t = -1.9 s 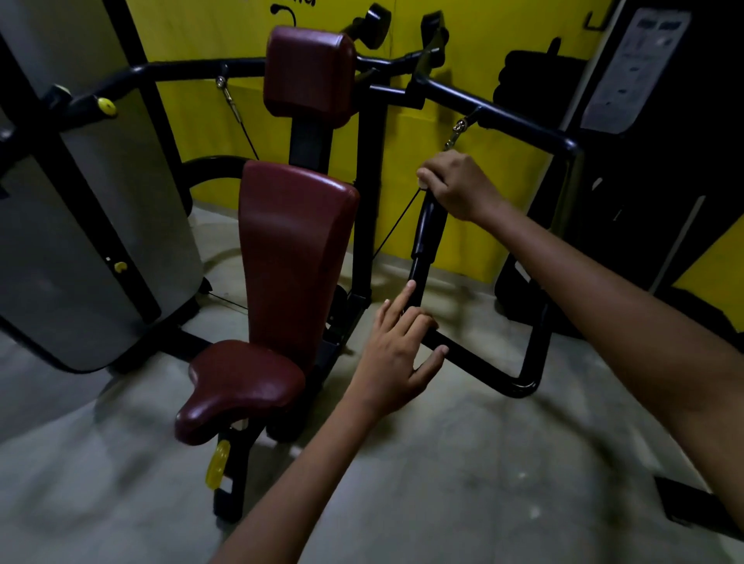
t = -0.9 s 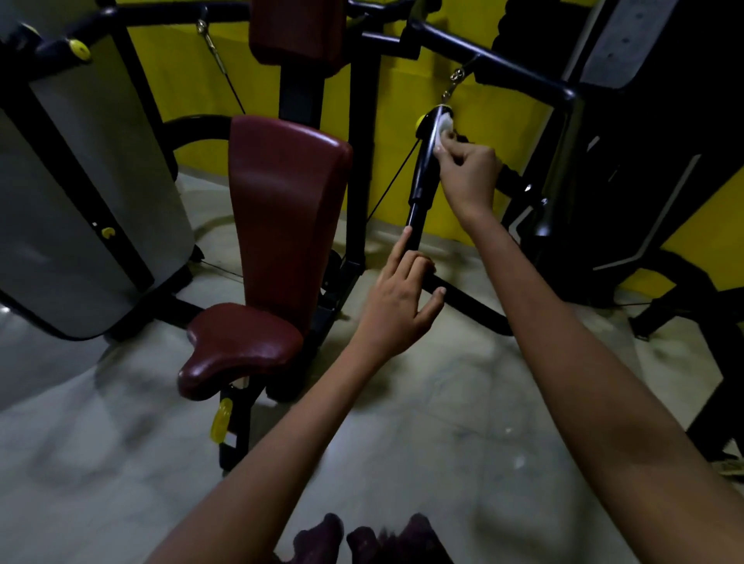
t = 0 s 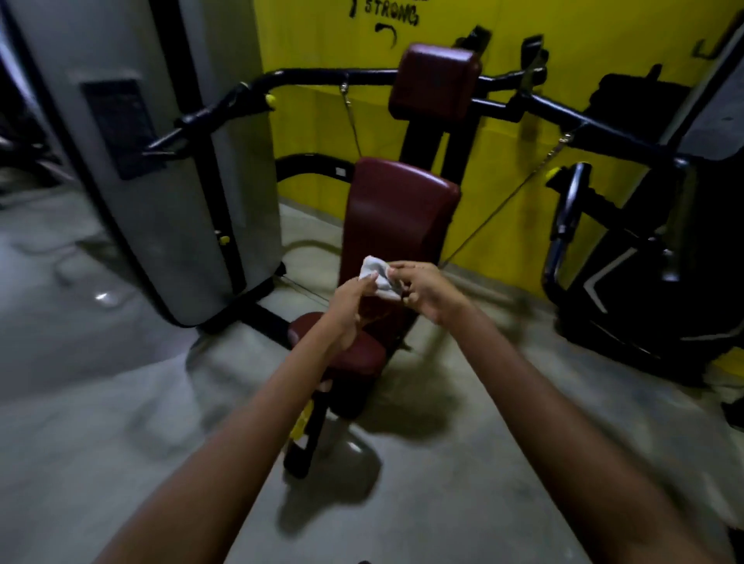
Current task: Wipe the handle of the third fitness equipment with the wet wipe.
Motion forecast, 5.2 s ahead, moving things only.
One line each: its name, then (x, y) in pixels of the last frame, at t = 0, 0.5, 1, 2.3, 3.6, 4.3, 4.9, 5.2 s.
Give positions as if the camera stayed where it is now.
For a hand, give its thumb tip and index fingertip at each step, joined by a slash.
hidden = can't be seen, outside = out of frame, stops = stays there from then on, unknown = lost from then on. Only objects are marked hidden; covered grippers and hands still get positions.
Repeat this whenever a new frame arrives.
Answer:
white wet wipe: (379, 278) (181, 287) (183, 192) (221, 98) (223, 99) (231, 93) (213, 109) (217, 104)
left hand: (376, 275)/(390, 281) (179, 291)/(183, 288) (176, 194)/(178, 190) (213, 143)/(206, 139) (206, 155)/(197, 137) (207, 165)/(192, 138) stops
right hand: (389, 273)/(383, 271) (189, 289)/(190, 289) (186, 190)/(184, 187) (217, 104)/(223, 108) (224, 106)/(223, 110) (227, 96)/(227, 100) (217, 110)/(216, 113) (219, 107)/(221, 111)

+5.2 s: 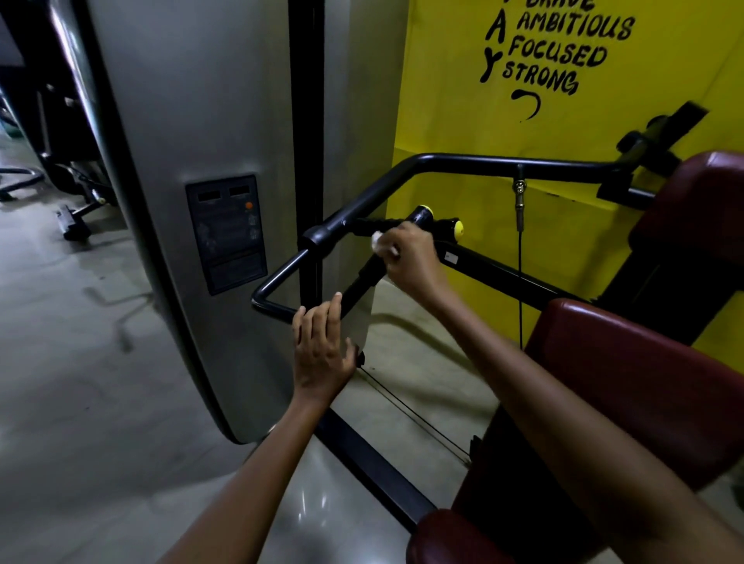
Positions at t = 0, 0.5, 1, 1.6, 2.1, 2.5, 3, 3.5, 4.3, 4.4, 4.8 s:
white wet wipe: (378, 241) (370, 255) (404, 222) (422, 202) (422, 206) (430, 223) (412, 252) (410, 256) (383, 259) (367, 272) (384, 249)
right hand: (382, 246)/(381, 251) (370, 259)/(369, 259) (400, 229)/(399, 224) (435, 208)/(427, 210) (423, 196)/(421, 219) (430, 234)/(413, 239) (442, 202)/(398, 240) (441, 209)/(395, 249) (425, 234)/(377, 262) (417, 242)/(369, 270) (370, 277)/(387, 250)

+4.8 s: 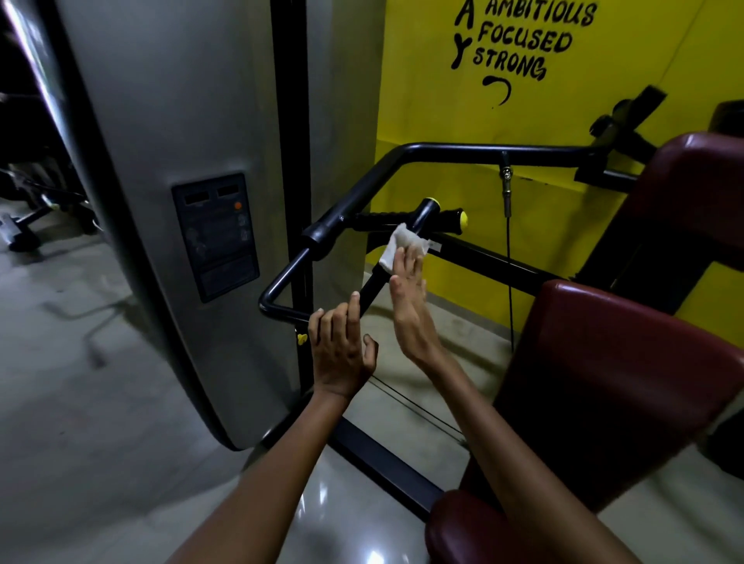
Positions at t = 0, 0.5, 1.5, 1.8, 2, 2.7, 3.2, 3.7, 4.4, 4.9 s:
white wet wipe: (402, 245) (397, 234) (410, 215) (388, 248) (413, 212) (419, 198) (388, 240) (378, 257) (385, 236) (412, 197)
left hand: (366, 335)/(349, 291) (362, 340)/(349, 292) (378, 307)/(360, 292) (377, 305)/(361, 290) (376, 306)/(360, 289) (376, 302)/(360, 288) (370, 312)/(359, 292) (371, 318)/(356, 299) (354, 351)/(354, 300) (353, 267)/(344, 242)
right hand: (392, 275)/(403, 245) (402, 252)/(401, 249) (433, 226)/(411, 212) (410, 261)/(385, 248) (435, 216)/(415, 209) (424, 192)/(415, 207) (406, 242)/(394, 239) (396, 267)/(381, 256) (400, 242)/(390, 231) (425, 204)/(421, 193)

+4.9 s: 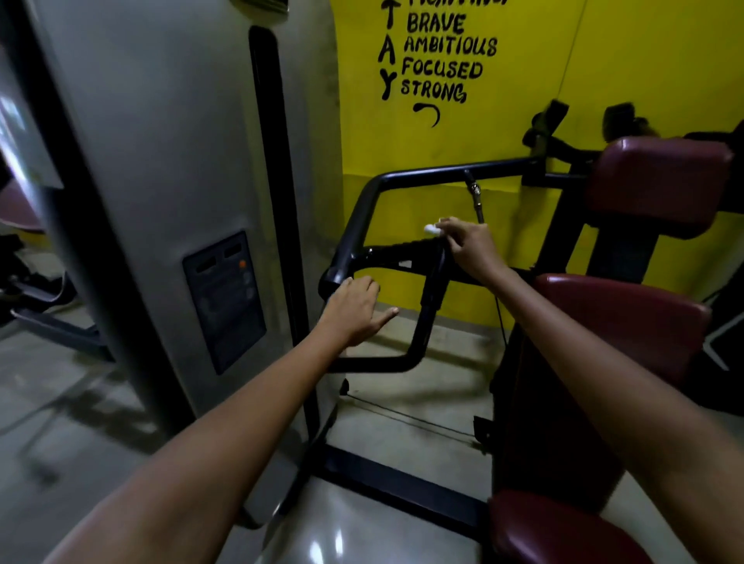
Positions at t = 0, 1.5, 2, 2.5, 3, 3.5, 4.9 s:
white wet wipe: (434, 229) (366, 244) (386, 244) (418, 235) (411, 239) (430, 234) (423, 257)
left hand: (397, 305)/(375, 282) (369, 287)/(356, 242) (373, 288)/(364, 244) (384, 288)/(383, 239) (385, 278)/(383, 240) stops
right hand: (449, 234)/(440, 224) (362, 263)/(370, 238) (389, 256)/(393, 232) (397, 238)/(430, 229) (391, 251)/(422, 234) (405, 241)/(445, 229) (431, 236)/(420, 242)

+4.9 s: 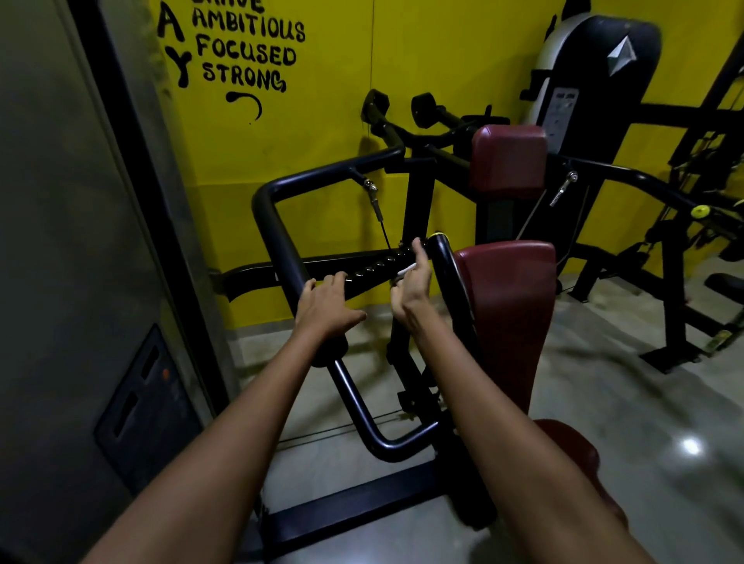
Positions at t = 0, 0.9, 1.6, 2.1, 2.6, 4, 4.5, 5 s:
white wet wipe: (406, 271) (392, 282) (354, 300) (376, 271) (384, 258) (372, 265) (376, 267) (407, 244)
left hand: (366, 307)/(345, 269) (350, 279)/(340, 275) (327, 261)/(341, 276) (329, 263)/(340, 282) (330, 264)/(339, 277) (343, 308)/(330, 285) (345, 303)/(334, 269) (356, 308)/(337, 269)
right hand: (409, 246)/(397, 256) (408, 247)/(373, 275) (390, 257)/(342, 290) (354, 266)/(364, 271) (356, 285)/(378, 253) (373, 268)/(378, 275) (373, 260)/(385, 258) (418, 235)/(410, 236)

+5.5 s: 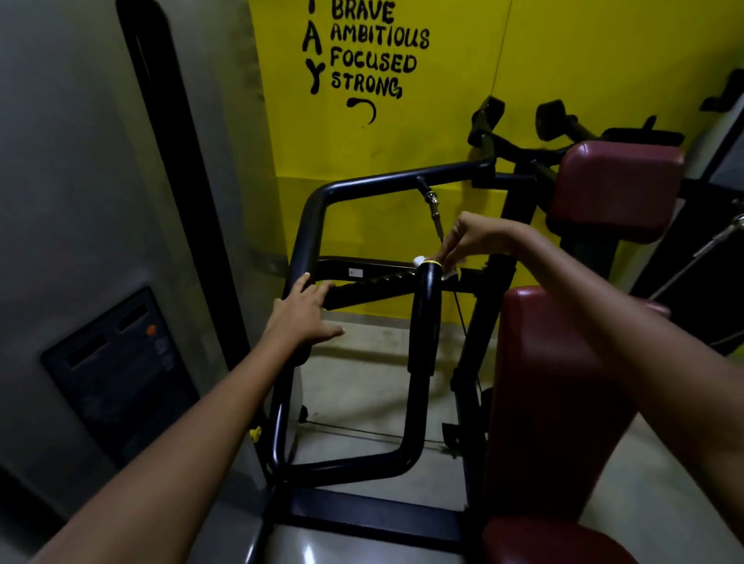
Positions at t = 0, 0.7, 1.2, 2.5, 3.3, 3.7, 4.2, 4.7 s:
white wet wipe: (421, 261) (445, 256) (441, 256) (453, 265) (402, 270) (381, 275) (350, 282) (358, 282)
left hand: (343, 324)/(328, 277) (361, 321)/(324, 278) (369, 323)/(324, 279) (367, 323)/(322, 278) (349, 327)/(329, 275) (347, 327)/(328, 276) (348, 324)/(325, 276) (327, 322)/(320, 273)
right hand: (440, 268)/(433, 262) (446, 273)/(442, 265) (442, 265)/(439, 256) (461, 269)/(457, 257) (418, 265)/(424, 270) (387, 280)/(401, 278) (360, 289)/(366, 287) (366, 284)/(366, 281)

